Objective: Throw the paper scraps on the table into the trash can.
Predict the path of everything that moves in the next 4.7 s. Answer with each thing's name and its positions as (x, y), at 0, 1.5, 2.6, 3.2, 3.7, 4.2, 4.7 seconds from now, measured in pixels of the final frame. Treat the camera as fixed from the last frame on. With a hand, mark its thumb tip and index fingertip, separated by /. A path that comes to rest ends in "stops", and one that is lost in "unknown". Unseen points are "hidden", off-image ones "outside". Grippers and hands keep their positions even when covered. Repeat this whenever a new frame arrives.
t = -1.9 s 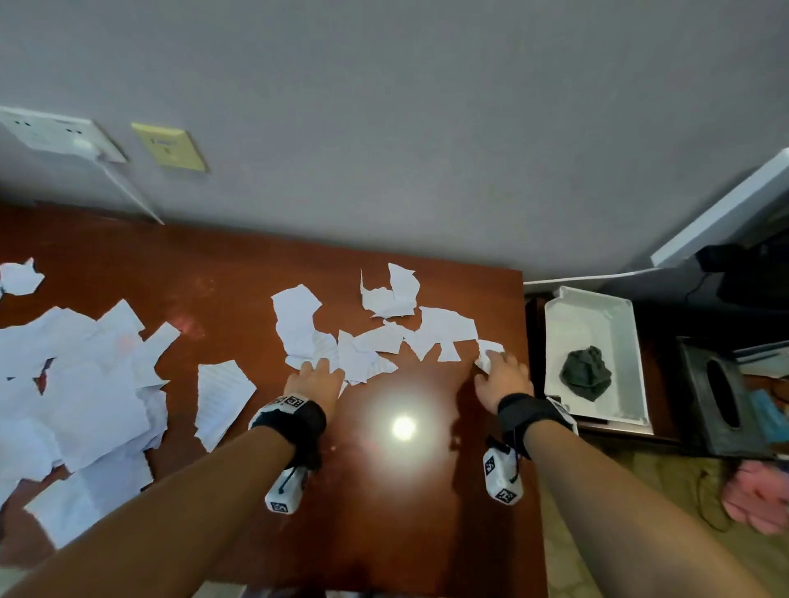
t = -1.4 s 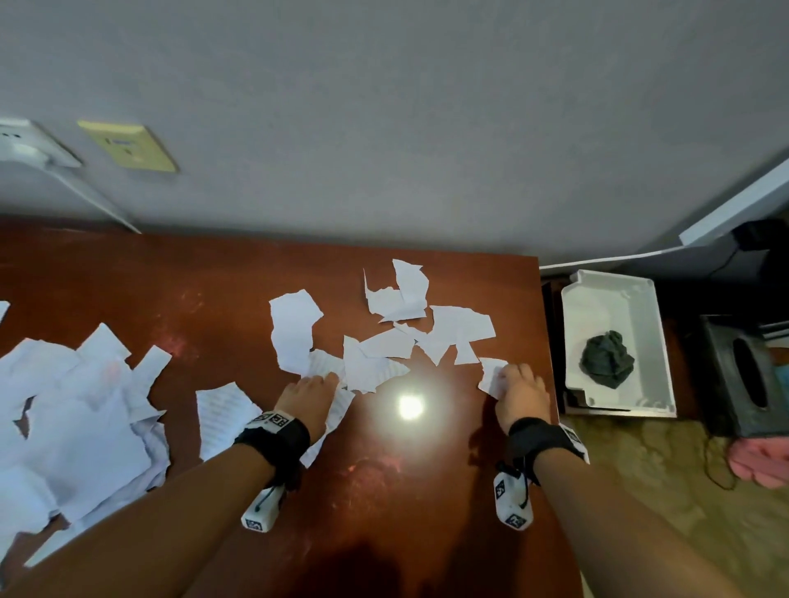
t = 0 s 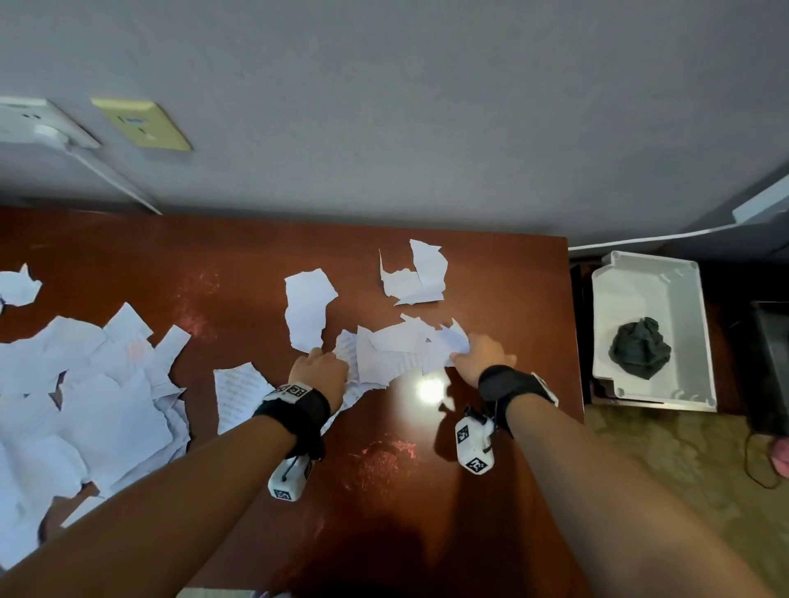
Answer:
small bunch of white paper scraps: (392, 351) (363, 335) (345, 344) (362, 309) (402, 287) (386, 305) (382, 312)
left hand: (344, 380)/(338, 375) (333, 317)/(328, 311) (322, 339)/(312, 322) (356, 283)/(345, 275) (385, 289)/(373, 263) (367, 297)/(360, 301) (364, 306)/(354, 303)
right hand: (458, 352)/(463, 342) (412, 341)/(411, 336) (381, 365)/(373, 334) (398, 346)/(390, 332) (433, 291)/(446, 275) (423, 318)/(420, 316) (476, 312)/(483, 301)

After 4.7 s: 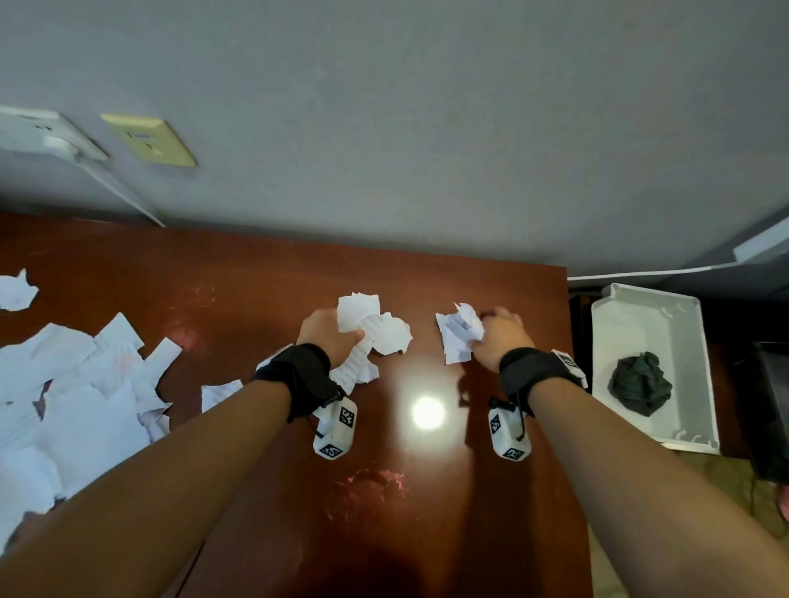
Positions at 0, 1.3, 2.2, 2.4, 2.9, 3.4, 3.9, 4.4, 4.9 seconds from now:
small bunch of white paper scraps: (376, 335) (363, 390) (166, 441) (158, 449) (167, 461) (169, 460) (138, 452) (159, 466) (183, 481)
left hand: (358, 328)/(348, 325) (346, 389)/(332, 385) (116, 431)/(107, 421) (111, 439)/(96, 419) (136, 469)/(130, 431) (131, 458)/(131, 445) (81, 425)/(85, 413) (120, 462)/(131, 417) (134, 483)/(147, 460)
right hand: (472, 339)/(479, 328) (447, 372)/(442, 366) (235, 450)/(248, 443) (228, 455)/(227, 443) (223, 457)/(219, 438) (217, 467)/(210, 449) (205, 447)/(233, 414) (207, 486)/(238, 418) (225, 481)/(237, 444)

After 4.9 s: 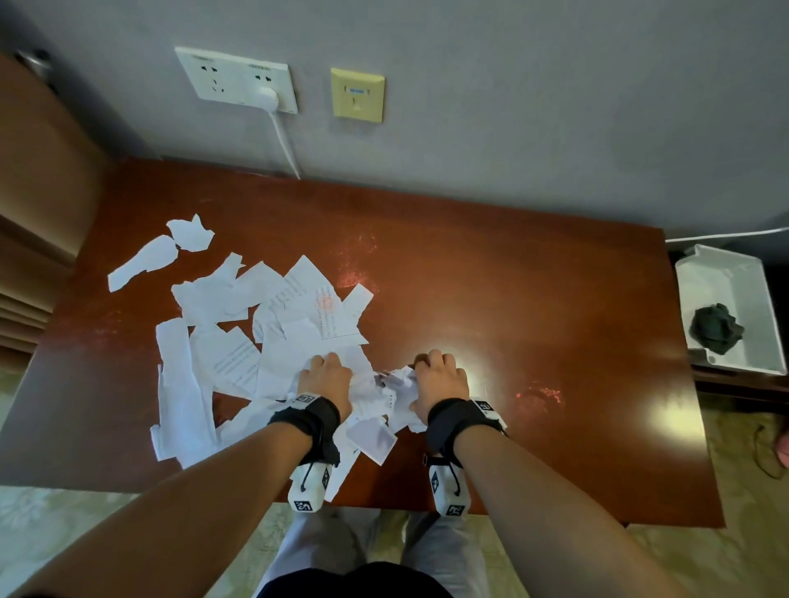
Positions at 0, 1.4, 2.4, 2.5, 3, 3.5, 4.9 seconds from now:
small bunch of white paper scraps: (380, 397) outside (758, 553) (724, 545) (617, 494) (595, 497) (604, 512)
left hand: (340, 398)/(342, 382) outside (746, 541)/(727, 527) (715, 539)/(698, 533) (613, 489)/(600, 481) (591, 492)/(588, 487) (655, 502)/(649, 496)
right hand: (419, 396)/(420, 367) outside outside/(779, 543) (762, 560)/(749, 536) (635, 506)/(631, 495) (597, 495)/(597, 498) (656, 519)/(656, 521)

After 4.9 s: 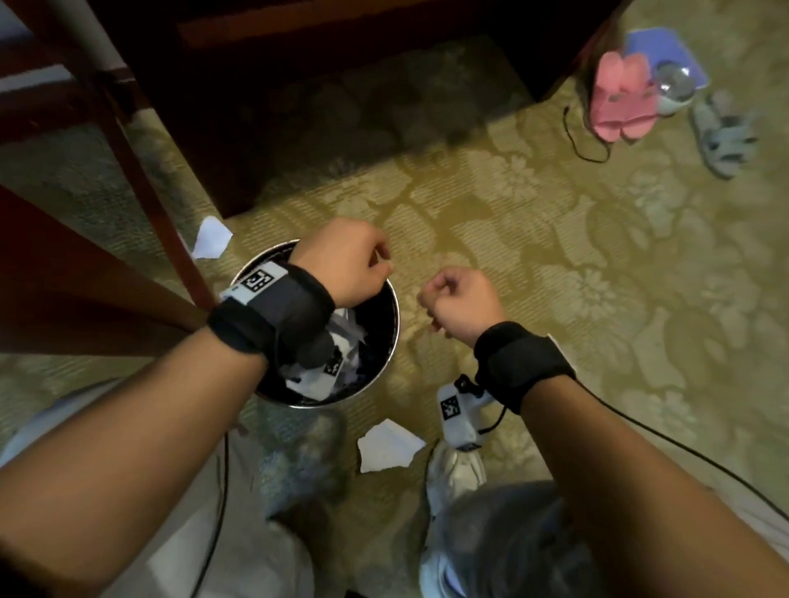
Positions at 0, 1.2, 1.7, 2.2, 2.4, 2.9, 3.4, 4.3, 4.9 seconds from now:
single white paper scrap: (390, 446) (402, 391) (339, 314) hidden hidden hidden hidden hidden hidden
left hand: (393, 264)/(387, 260) (380, 294)/(372, 289) (324, 246)/(319, 249) (306, 274)/(315, 265) (310, 280)/(321, 269) unknown
right hand: (425, 296)/(426, 301) (413, 389)/(417, 390) (343, 312)/(347, 314) (362, 347)/(341, 331) (395, 283)/(370, 282) unknown

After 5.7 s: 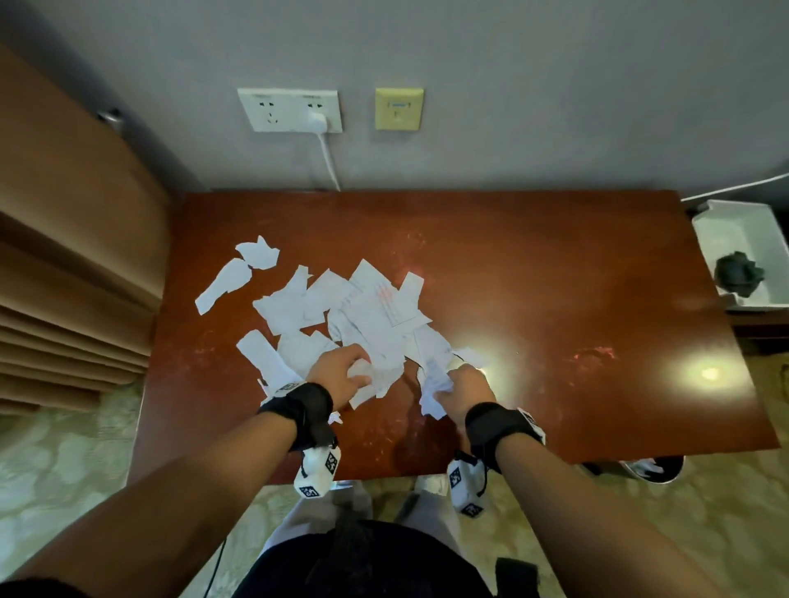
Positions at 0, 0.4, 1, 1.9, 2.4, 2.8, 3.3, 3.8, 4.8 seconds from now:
large pile of torn white paper: (364, 333) (349, 343) (355, 343) (354, 339) (347, 341) (340, 346) (341, 330) (350, 338) (391, 344)
left hand: (370, 377)/(367, 366) (331, 380)/(326, 364) (286, 391)/(309, 364) (317, 366)/(321, 332) (313, 364)/(315, 352) (306, 363)/(307, 345) (289, 333)/(286, 335) (342, 319)/(333, 305) (368, 322)/(362, 318)
right hand: (440, 391)/(447, 384) (423, 400)/(449, 363) (422, 377)/(430, 381) (383, 359)/(386, 336) (377, 365)/(376, 333) (375, 362)/(368, 339) (400, 328)/(404, 329) (410, 341)/(399, 313) (434, 338)/(439, 340)

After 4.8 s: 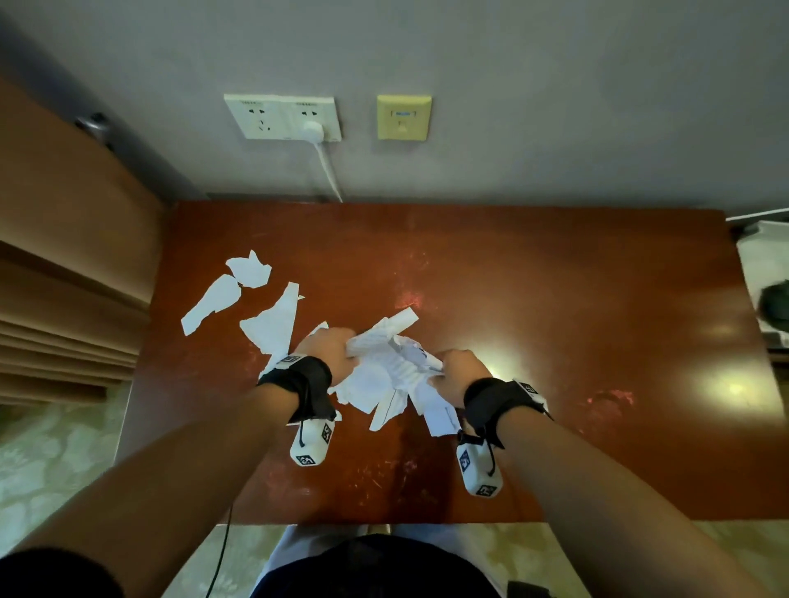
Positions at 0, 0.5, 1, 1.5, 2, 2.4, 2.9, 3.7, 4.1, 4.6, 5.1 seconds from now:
large pile of torn white paper: (388, 370) (398, 362) (349, 378) (361, 387) (336, 390) (336, 393) (309, 344) (327, 378) (344, 357) (454, 382) (783, 545)
left hand: (361, 355)/(354, 350) (354, 352)/(346, 345) (297, 377)/(281, 376) (291, 387)/(290, 362) (296, 382)/(295, 364) (292, 376)/(296, 371) (245, 327)/(241, 315) (279, 387)/(281, 379) (279, 360)/(278, 358) (380, 366)/(381, 350) (683, 494)/(678, 505)
right hand: (432, 377)/(437, 378) (480, 392)/(493, 394) (471, 406)/(466, 388) (451, 394)/(451, 398) (379, 394)/(376, 369) (394, 393)/(387, 383) (384, 380)/(403, 379) (389, 395)/(385, 370) (446, 376)/(460, 370) (520, 434)/(523, 436) outside

